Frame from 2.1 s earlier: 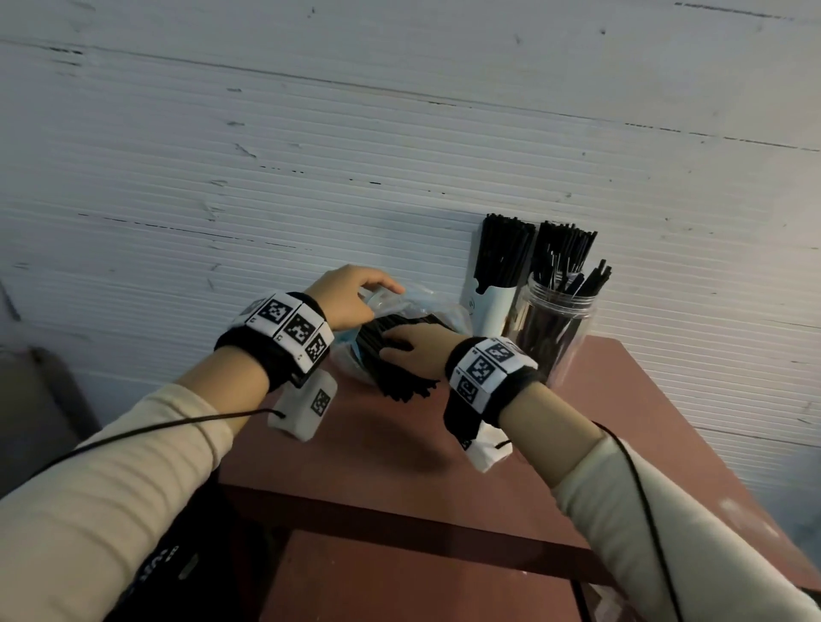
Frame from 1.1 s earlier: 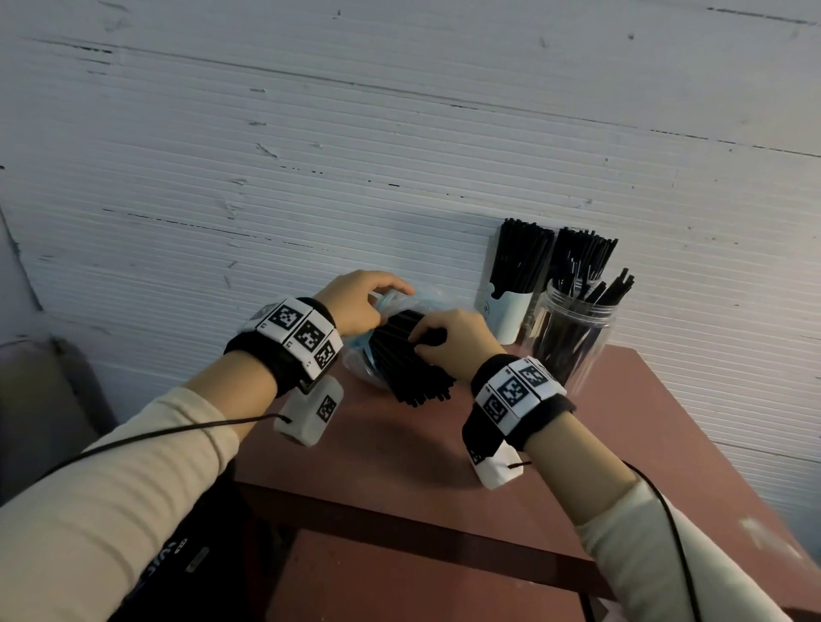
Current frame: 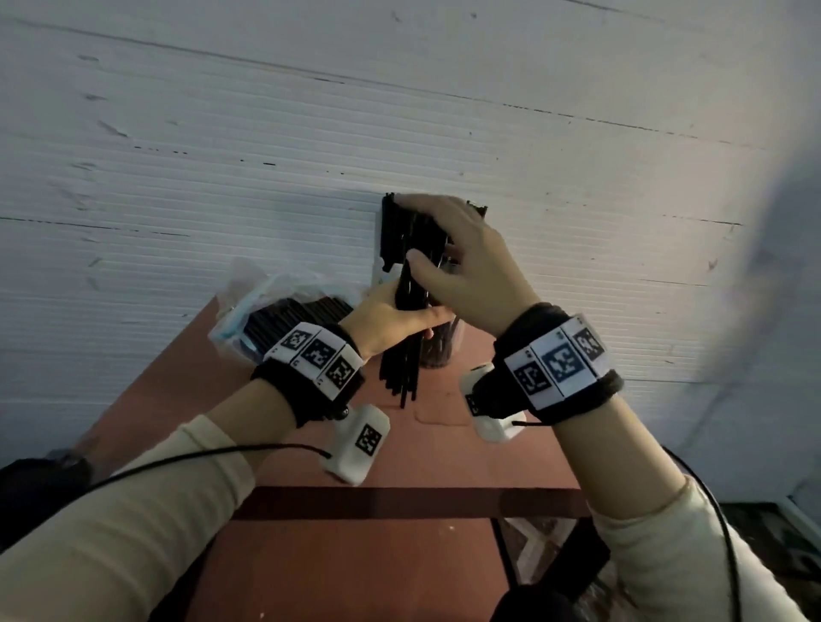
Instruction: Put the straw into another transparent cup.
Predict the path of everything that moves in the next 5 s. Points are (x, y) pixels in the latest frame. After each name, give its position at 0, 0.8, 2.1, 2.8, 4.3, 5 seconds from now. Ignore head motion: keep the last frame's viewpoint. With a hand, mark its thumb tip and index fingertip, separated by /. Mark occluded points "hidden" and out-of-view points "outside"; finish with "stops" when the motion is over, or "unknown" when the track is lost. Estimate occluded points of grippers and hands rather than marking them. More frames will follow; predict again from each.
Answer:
bundle of black straws: (410, 308) (406, 306) (469, 231) (442, 265) hidden hidden
bundle of black straws: hidden hidden hidden hidden (290, 327) (325, 320)
left hand: (450, 311)/(441, 317) (449, 326)/(429, 355) (465, 289)/(440, 251) (462, 289)/(446, 255) (256, 307)/(289, 278) (281, 308)/(292, 263)
right hand: (414, 250)/(400, 201) (403, 269)/(439, 195) (450, 218)/(470, 223) (442, 228)/(434, 199) (287, 338)/(274, 328) (332, 349)/(317, 334)

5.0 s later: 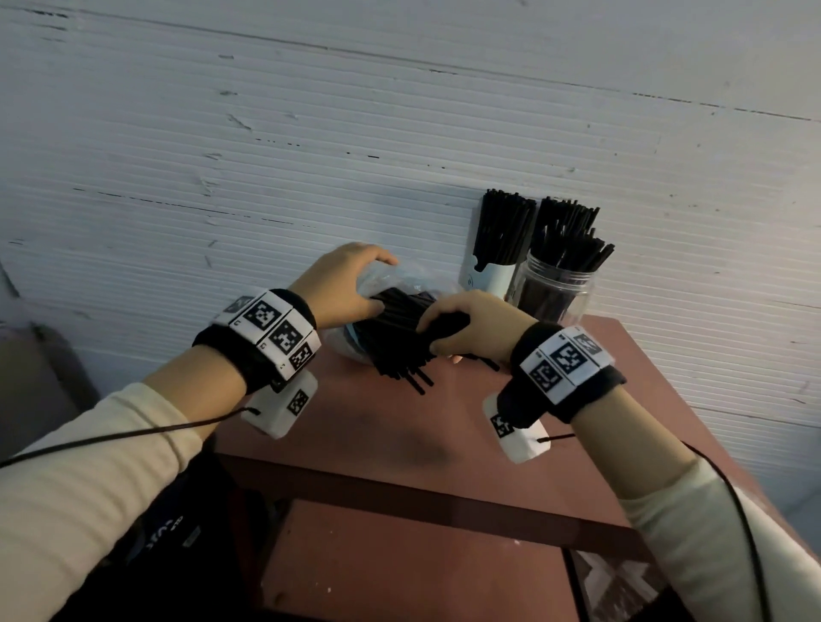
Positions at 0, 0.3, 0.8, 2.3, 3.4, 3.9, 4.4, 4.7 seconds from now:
bundle of black straws: (426, 318) (469, 338) (513, 294) (527, 327) (564, 314) (642, 185) (592, 220) (567, 260)
left hand: (383, 302)/(396, 258) (455, 364)/(479, 308) (512, 313)/(499, 312) (575, 360)/(553, 345) (600, 358)/(576, 362) (601, 291)/(526, 213) (573, 302)/(545, 255) (572, 300)/(547, 257)
right hand: (431, 348)/(417, 332) (468, 359)/(447, 345) (552, 282)/(538, 238) (522, 277)/(515, 251) (538, 282)/(552, 280) (650, 133)/(667, 137) (568, 197)/(589, 201) (568, 210)/(589, 178)

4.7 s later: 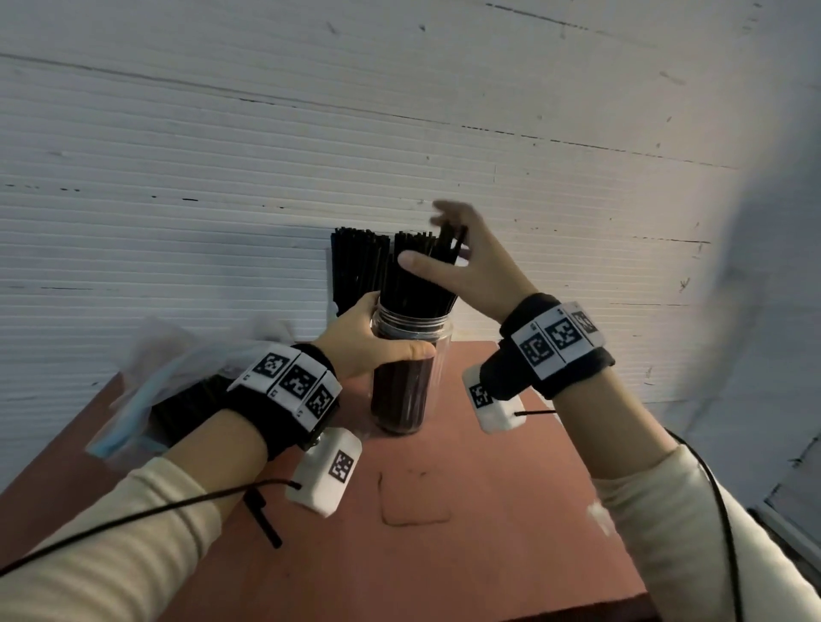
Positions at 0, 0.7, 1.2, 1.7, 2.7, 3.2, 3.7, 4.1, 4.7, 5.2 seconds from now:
bundle of black straws: (416, 308) (405, 333) hidden hidden hidden hidden hidden hidden hidden hidden
bundle of black straws: hidden hidden hidden hidden (219, 404) (246, 397) (342, 370) (357, 407) (360, 399) (353, 377)
left hand: (431, 349)/(404, 300) (448, 351)/(389, 295) (223, 338)/(245, 317) (159, 405)/(204, 378) (168, 386)/(201, 350) (185, 398)/(210, 335) (370, 385)/(352, 396) (405, 414)/(399, 408) (408, 430)/(399, 425) (405, 404)/(385, 433)
right hand: (404, 255)/(424, 216) (399, 269)/(391, 233) (256, 423)/(262, 420) (226, 450)/(219, 442) (226, 415)/(204, 402) (270, 422)/(242, 413) (343, 376)/(331, 296) (331, 343)/(317, 299) (338, 343)/(326, 304) (338, 348)/(374, 248)

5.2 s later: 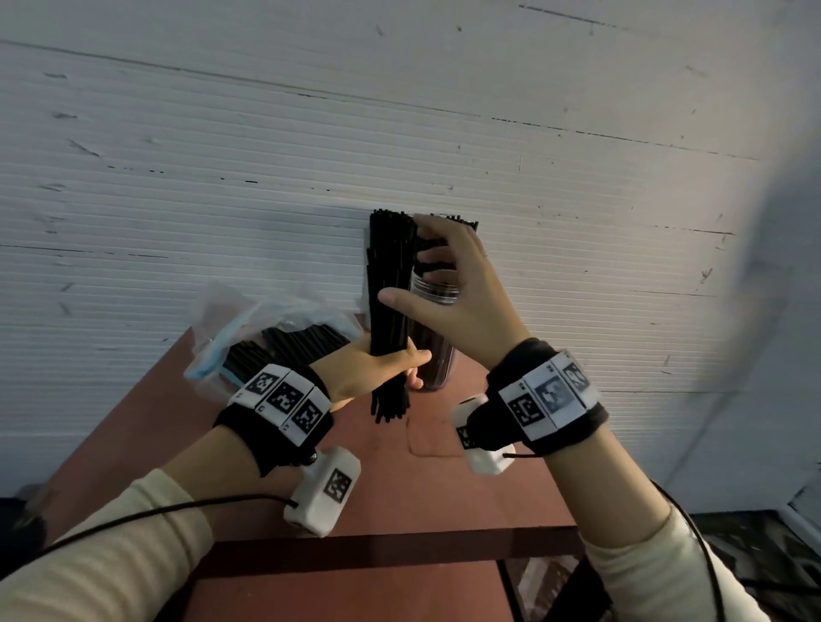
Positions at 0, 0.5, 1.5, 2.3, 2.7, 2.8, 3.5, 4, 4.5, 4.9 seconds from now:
bundle of black straws: (390, 327) (470, 266) (477, 202) (437, 286) (437, 294) (437, 294) hidden hidden hidden hidden
bundle of black straws: hidden hidden hidden hidden hidden hidden hidden hidden (291, 351) (314, 350)
left hand: (432, 352)/(415, 373) (475, 331)/(438, 275) (454, 315)/(438, 266) (455, 315)/(437, 267) (455, 313)/(433, 264) (461, 312)/(426, 258) (258, 335)/(287, 314) (253, 326)/(286, 301) (253, 327)/(287, 297) (256, 334)/(284, 301)
right hand: (384, 294)/(413, 218) (442, 245)/(451, 252) (457, 182)/(471, 195) (436, 224)/(428, 208) (431, 244)/(425, 218) (429, 241)/(425, 209) (295, 350)/(300, 355) (285, 360)/(285, 332) (297, 369)/(285, 362) (329, 371)/(303, 364)

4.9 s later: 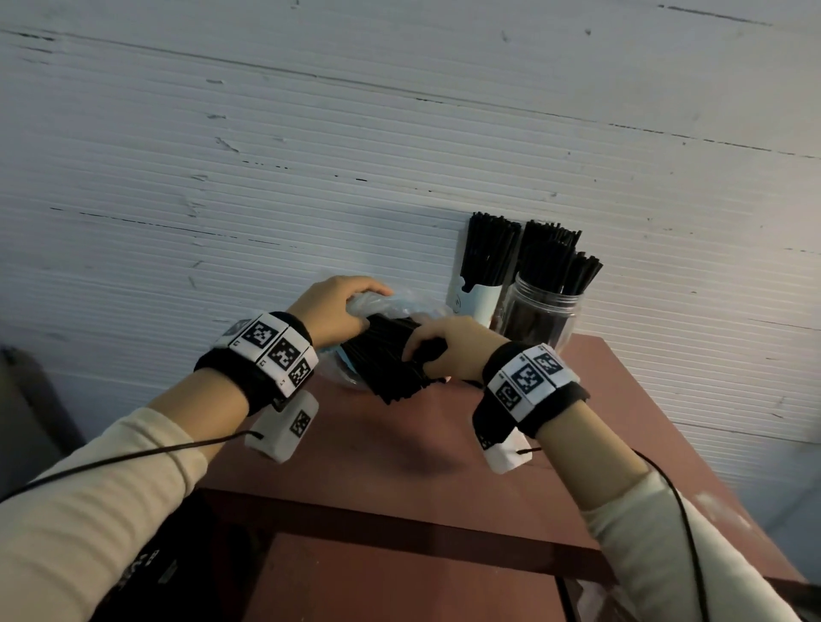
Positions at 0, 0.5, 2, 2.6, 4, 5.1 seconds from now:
bundle of black straws: (416, 344) (479, 353) (497, 347) (497, 346) (621, 205) (567, 249)
left hand: (364, 322)/(391, 294) (475, 370)/(476, 346) (538, 374)/(524, 361) (535, 371)/(520, 373) (557, 318)/(536, 254) (567, 319)/(536, 274)
right hand: (428, 366)/(403, 356) (491, 382)/(456, 358) (505, 298)/(496, 272) (505, 298)/(497, 266) (617, 166)/(616, 172) (593, 202)/(604, 165)

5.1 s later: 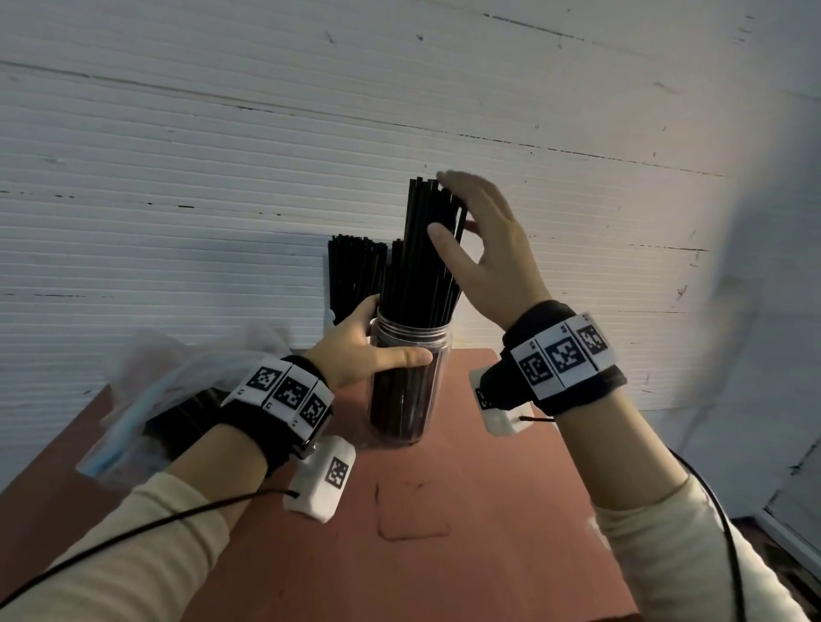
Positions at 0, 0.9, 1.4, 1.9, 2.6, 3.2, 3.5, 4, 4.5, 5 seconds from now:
bundle of black straws: (423, 276) (414, 319) (412, 325) (407, 334) (408, 344) stops
left hand: (433, 356)/(404, 301) (410, 362)/(392, 306) (406, 358)/(393, 302) (407, 358)/(390, 303) (406, 358)/(391, 303) (406, 357)/(390, 303) (411, 358)/(392, 303) (411, 356)/(391, 303) (417, 362)/(393, 297) (252, 314)/(246, 317)
right hand: (438, 222)/(444, 179) (421, 275)/(409, 260) (420, 235)/(407, 214) (406, 256)/(397, 246) (426, 248)/(413, 244) (427, 240)/(422, 230) (429, 279)/(425, 255) (409, 279)/(413, 222) (404, 299)/(400, 255) (302, 350)/(300, 354)

